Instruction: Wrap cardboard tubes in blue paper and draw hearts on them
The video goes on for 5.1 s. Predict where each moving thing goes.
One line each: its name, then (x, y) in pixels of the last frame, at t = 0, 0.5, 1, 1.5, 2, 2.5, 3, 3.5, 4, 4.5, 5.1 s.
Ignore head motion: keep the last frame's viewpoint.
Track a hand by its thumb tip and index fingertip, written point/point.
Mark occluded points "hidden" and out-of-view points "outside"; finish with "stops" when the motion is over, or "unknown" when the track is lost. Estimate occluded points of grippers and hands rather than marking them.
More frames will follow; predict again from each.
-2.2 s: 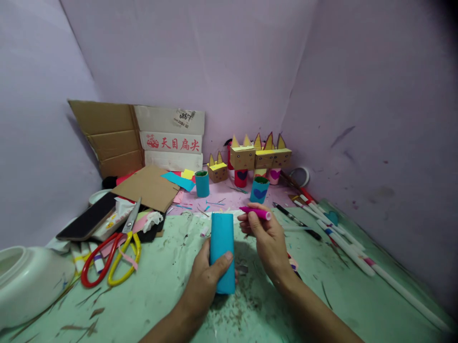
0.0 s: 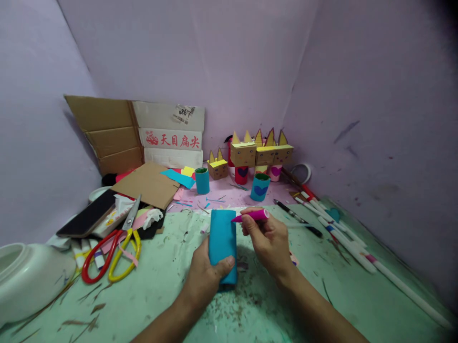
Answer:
long blue paper-wrapped tube: (223, 245) (223, 243) (216, 236) (218, 237) (218, 237) (219, 235) (216, 228) (214, 227) (214, 227) (217, 229) (218, 228)
pink marker: (251, 216) (255, 215) (243, 222) (238, 223) (243, 222) (252, 213) (250, 214) (244, 226) (240, 230) (247, 225) (251, 220)
left hand: (237, 253)/(227, 237) (237, 252)/(228, 239) (233, 257)/(226, 233) (235, 257)/(226, 233) (235, 258)/(226, 234) (237, 254)/(225, 234) (225, 235)/(221, 225) (219, 230)/(219, 222) (217, 229)/(219, 221) (220, 232)/(221, 223) (235, 253)/(222, 227)
right hand: (242, 216)/(239, 216) (247, 214)/(242, 211) (236, 222)/(231, 221) (231, 224)/(226, 223) (235, 223)/(232, 228) (242, 214)/(241, 207) (240, 214)/(242, 206) (234, 226)/(231, 229) (230, 231)/(227, 231) (237, 225)/(234, 228) (243, 218)/(240, 216)

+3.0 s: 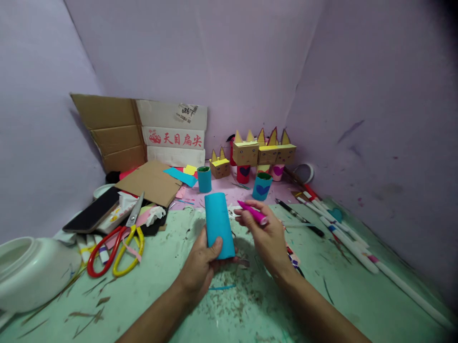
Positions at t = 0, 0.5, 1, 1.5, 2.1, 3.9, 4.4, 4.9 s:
long blue paper-wrapped tube: (219, 226) (217, 225) (216, 225) (220, 226) (221, 226) (225, 228) (224, 228) (229, 227)
pink marker: (253, 212) (247, 224) (242, 228) (250, 223) (254, 219) (248, 224) (260, 213) (251, 208)
left hand: (228, 232)/(224, 223) (221, 227)/(222, 220) (220, 226)/(221, 219) (223, 229)/(224, 221) (238, 250)/(225, 225) (235, 250)/(223, 222) (236, 248)/(219, 222) (234, 240)/(225, 215)
right hand: (243, 212)/(244, 205) (237, 224)/(234, 226) (233, 229)/(229, 228) (240, 223)/(237, 226) (246, 216)/(243, 214) (239, 223)/(236, 223) (249, 213)/(246, 203) (232, 219)/(245, 199)

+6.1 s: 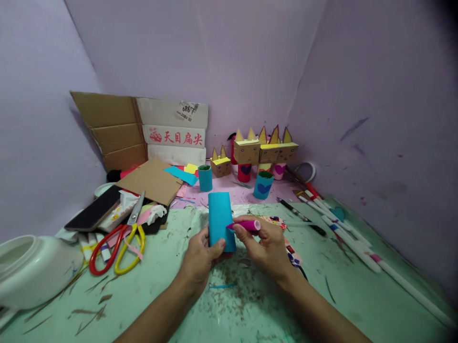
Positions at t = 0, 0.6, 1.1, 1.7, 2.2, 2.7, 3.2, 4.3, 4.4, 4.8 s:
long blue paper-wrapped tube: (221, 222) (220, 221) (223, 222) (237, 231) (223, 226) (228, 237) stops
pink marker: (245, 226) (247, 224) (254, 218) (257, 206) (273, 202) (266, 213) (262, 216) (258, 216) stops
left hand: (232, 237)/(227, 224) (231, 237)/(226, 224) (229, 236)/(225, 220) (231, 247)/(235, 230) (240, 246)/(226, 231) (241, 262)/(235, 244) (243, 261)/(232, 240) stops
right hand: (236, 226)/(232, 224) (237, 224)/(236, 233) (247, 216)/(242, 211) (241, 217)/(243, 204) (264, 200)/(262, 195) (260, 211)/(258, 209) (254, 214)/(250, 212) (251, 215)/(247, 211) stops

